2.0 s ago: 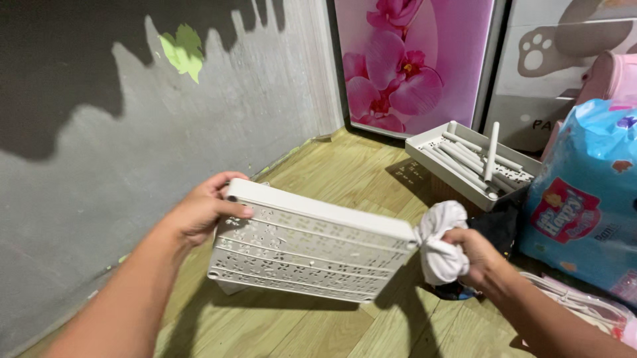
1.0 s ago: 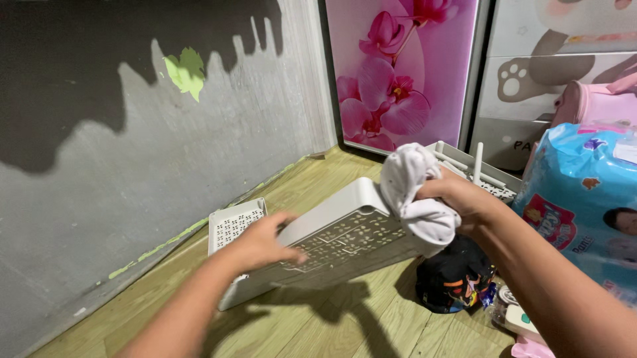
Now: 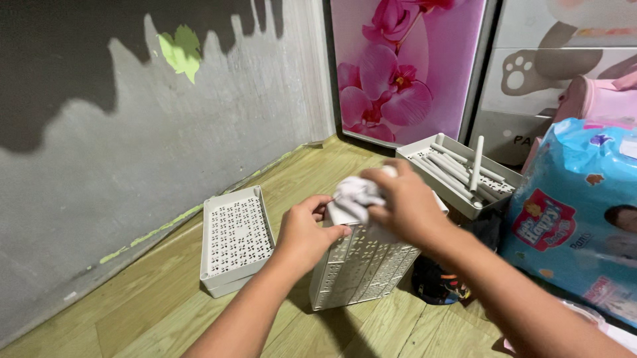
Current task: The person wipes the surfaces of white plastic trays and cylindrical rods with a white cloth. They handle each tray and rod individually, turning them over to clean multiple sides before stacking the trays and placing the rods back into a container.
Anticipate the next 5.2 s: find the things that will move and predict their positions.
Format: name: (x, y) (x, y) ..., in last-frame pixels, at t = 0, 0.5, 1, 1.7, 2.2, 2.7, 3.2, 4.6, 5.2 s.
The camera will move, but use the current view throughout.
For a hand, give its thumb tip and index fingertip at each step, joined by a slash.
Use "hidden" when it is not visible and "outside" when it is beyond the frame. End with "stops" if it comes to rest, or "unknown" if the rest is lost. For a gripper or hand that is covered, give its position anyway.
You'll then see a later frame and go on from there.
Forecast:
white cloth: (360, 193) (341, 198) (353, 198) (348, 205) (363, 197) (396, 186) (388, 191) (420, 189) (418, 187)
left hand: (347, 232)/(333, 202) (339, 225)/(328, 206) (342, 231)/(325, 207) (342, 231)/(330, 204) (345, 230)/(331, 200) (345, 226)/(329, 195) (353, 220)/(337, 187) (361, 219)/(344, 186) (363, 217)/(346, 186)
right hand: (373, 211)/(362, 174) (347, 225)/(341, 188) (363, 218)/(353, 190) (361, 221)/(347, 194) (372, 213)/(361, 184) (395, 202)/(391, 175) (391, 205)/(385, 176) (417, 200)/(416, 168) (423, 198)/(421, 168)

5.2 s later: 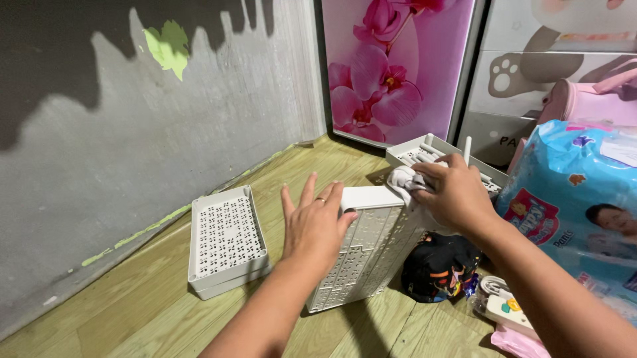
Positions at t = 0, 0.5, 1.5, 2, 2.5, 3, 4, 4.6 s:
white perforated plastic tray: (362, 247) (361, 247) (362, 247) (361, 253) (359, 254) (356, 253) (359, 247) (347, 247)
white cloth: (410, 185) (409, 186) (408, 186) (379, 199) (364, 207) (357, 204) (425, 196) (419, 209)
left hand: (355, 215)/(339, 184) (355, 215)/(339, 186) (354, 219)/(337, 189) (350, 218)/(331, 190) (348, 221)/(334, 189) (345, 221)/(338, 189) (338, 224)/(323, 194) (303, 233)/(296, 199)
right hand: (414, 196)/(413, 166) (411, 195)/(410, 168) (409, 194)/(407, 167) (387, 203)/(378, 172) (375, 210)/(364, 179) (370, 214)/(358, 183) (418, 190)/(422, 166) (414, 196)/(410, 188)

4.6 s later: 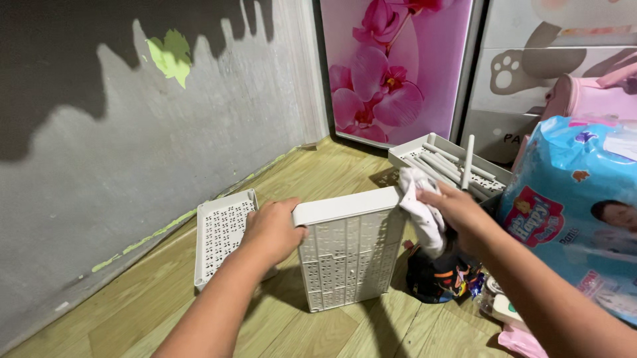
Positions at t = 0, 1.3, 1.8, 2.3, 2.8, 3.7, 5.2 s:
white perforated plastic tray: (350, 247) (323, 247) (330, 242) (332, 240) stops
white cloth: (422, 207) (331, 209) (355, 209) (377, 222) (383, 218) (367, 201) (366, 198)
left hand: (306, 233)/(298, 200) (315, 232)/(313, 173) (316, 221)/(332, 177) (323, 216)/(338, 174) (323, 218)/(337, 175) (325, 223)/(338, 178) (333, 226)/(338, 178)
right hand: (417, 194)/(412, 187) (333, 225)/(342, 188) (362, 214)/(361, 187) (374, 228)/(385, 197) (384, 222)/(382, 196) (361, 204)/(367, 182) (363, 199)/(365, 178)

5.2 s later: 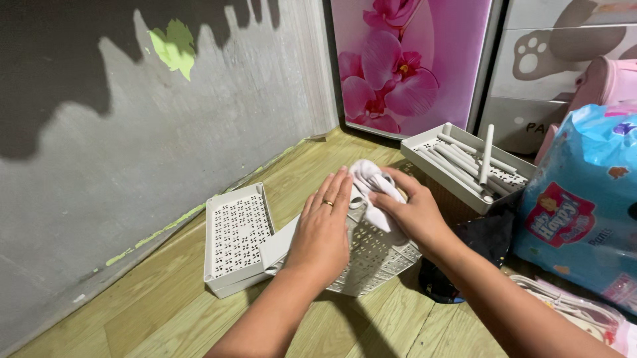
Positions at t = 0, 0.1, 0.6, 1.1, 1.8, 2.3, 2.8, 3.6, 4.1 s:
white perforated plastic tray: (344, 241) (343, 241) (341, 242) (340, 245) (325, 247) (322, 247) (323, 248) stops
white cloth: (376, 195) (386, 203) (378, 201) (370, 195) (371, 223) (390, 232) (405, 240) (380, 224) (368, 217)
left hand: (341, 225)/(346, 175) (340, 222)/(347, 174) (341, 224)/(345, 175) (356, 232)/(341, 176) (328, 227)/(315, 191) (312, 234)/(300, 195) (316, 233)/(304, 193) (325, 233)/(316, 192) (329, 234)/(318, 189)
right hand: (373, 196)/(375, 174) (380, 205)/(383, 184) (375, 200)/(379, 179) (372, 200)/(374, 177) (374, 229)/(375, 205) (392, 239)/(390, 215) (399, 241)/(401, 220) (385, 230)/(383, 208) (374, 224)/(372, 200)

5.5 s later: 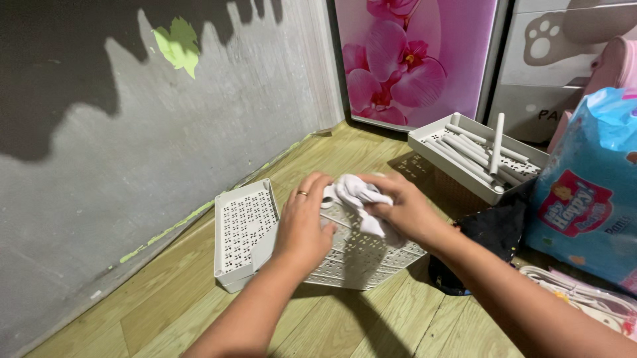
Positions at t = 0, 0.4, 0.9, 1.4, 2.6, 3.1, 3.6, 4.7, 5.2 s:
white cloth: (364, 204) (402, 234) (408, 231) (407, 232) (394, 213) (354, 186) (360, 188) (372, 202) (370, 204)
left hand: (336, 227)/(328, 178) (299, 230)/(304, 182) (277, 234)/(295, 195) (285, 211)/(313, 187) (328, 216)/(314, 155) (335, 221)/(323, 167) stops
right hand: (372, 212)/(361, 184) (406, 239)/(399, 213) (411, 238)/(407, 209) (409, 237)/(406, 207) (400, 223)/(396, 196) (376, 197)/(347, 171) (375, 203)/(352, 177) (371, 207)/(373, 183) (372, 208)/(374, 186)

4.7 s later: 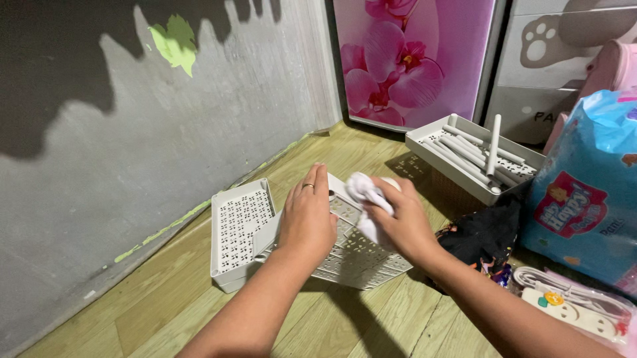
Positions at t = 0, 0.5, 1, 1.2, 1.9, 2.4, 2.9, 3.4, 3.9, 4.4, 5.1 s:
white perforated plastic tray: (338, 235) (337, 235) (335, 237) (325, 239) (338, 257) (345, 256) (355, 249) (371, 243) (373, 229) stops
white cloth: (370, 204) (368, 206) (424, 233) (425, 211) (384, 214) (373, 247) (374, 224) (384, 211) (393, 224) (393, 234) (399, 254)
left hand: (334, 217)/(319, 165) (332, 217)/(319, 167) (330, 208)/(321, 166) (317, 185)/(302, 166) (325, 185)/(320, 167) (353, 179)/(348, 165) (363, 169)/(353, 159) (367, 165)/(357, 152) (373, 162)/(362, 144) (363, 152)/(361, 142) (366, 153)/(361, 143)
right hand: (369, 209)/(372, 184) (370, 209)/(373, 187) (419, 222)/(421, 212) (423, 195)/(422, 189) (381, 204)/(378, 197) (369, 233)/(369, 222) (373, 219)/(377, 206) (384, 201)/(387, 189) (392, 214)/(394, 200) (389, 221)/(389, 211) (398, 239)/(397, 229)

